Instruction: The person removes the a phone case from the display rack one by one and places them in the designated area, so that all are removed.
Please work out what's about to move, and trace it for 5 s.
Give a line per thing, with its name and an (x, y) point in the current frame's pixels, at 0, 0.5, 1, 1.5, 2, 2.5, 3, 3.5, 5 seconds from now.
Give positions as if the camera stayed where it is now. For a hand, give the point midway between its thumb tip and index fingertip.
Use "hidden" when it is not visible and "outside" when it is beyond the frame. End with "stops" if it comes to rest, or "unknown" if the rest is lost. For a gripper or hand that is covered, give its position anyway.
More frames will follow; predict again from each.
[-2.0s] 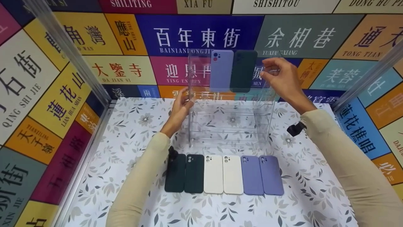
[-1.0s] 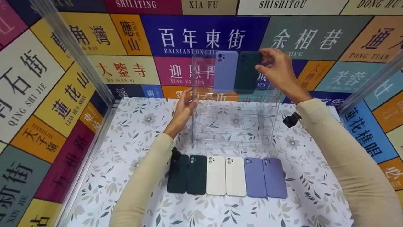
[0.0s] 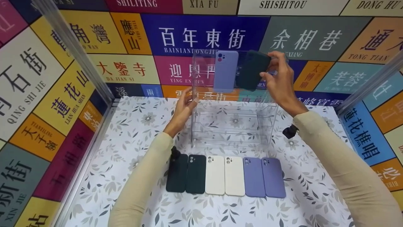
dark green phone case: (253, 71) (257, 76) (259, 91) (262, 104) (264, 114) (265, 127) (270, 138) (276, 150) (295, 174)
right hand: (268, 61) (273, 67) (274, 82) (277, 94) (279, 104) (279, 117) (284, 128) (289, 138) (304, 158)

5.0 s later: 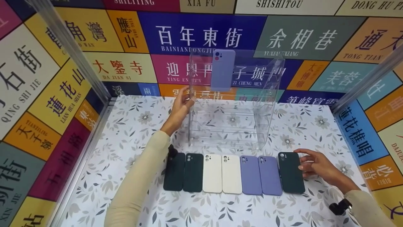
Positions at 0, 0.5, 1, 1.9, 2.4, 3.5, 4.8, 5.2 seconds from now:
dark green phone case: (291, 172) (290, 175) (288, 174) (283, 175) stops
right hand: (300, 156) (297, 158) (296, 159) (291, 159) (297, 138) (293, 105) (272, 86) (265, 80)

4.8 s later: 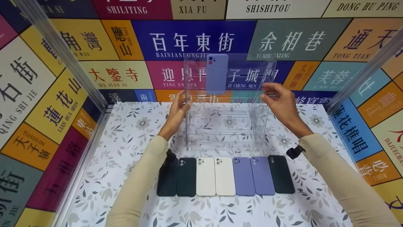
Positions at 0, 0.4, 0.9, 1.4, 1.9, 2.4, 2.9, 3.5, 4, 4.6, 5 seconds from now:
lavender phone case: (217, 74) (217, 74) (217, 74) (217, 74) (217, 74) (217, 74) (217, 75) (223, 70) (230, 80) (232, 102) (233, 113)
right hand: (265, 87) (258, 81) (247, 76) (238, 68) (232, 63) (227, 58) (229, 61) (237, 61) (244, 71) (245, 93) (245, 104)

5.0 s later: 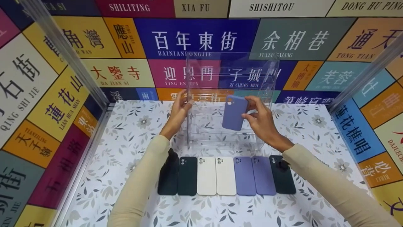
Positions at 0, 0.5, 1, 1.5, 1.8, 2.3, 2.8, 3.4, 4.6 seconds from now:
lavender phone case: (235, 113) (235, 125) (236, 137) (242, 146) (246, 150) (259, 159) (272, 163) (284, 169) (303, 174)
right hand: (247, 104) (247, 115) (249, 126) (254, 134) (257, 136) (268, 143) (281, 148) (292, 153) (308, 158)

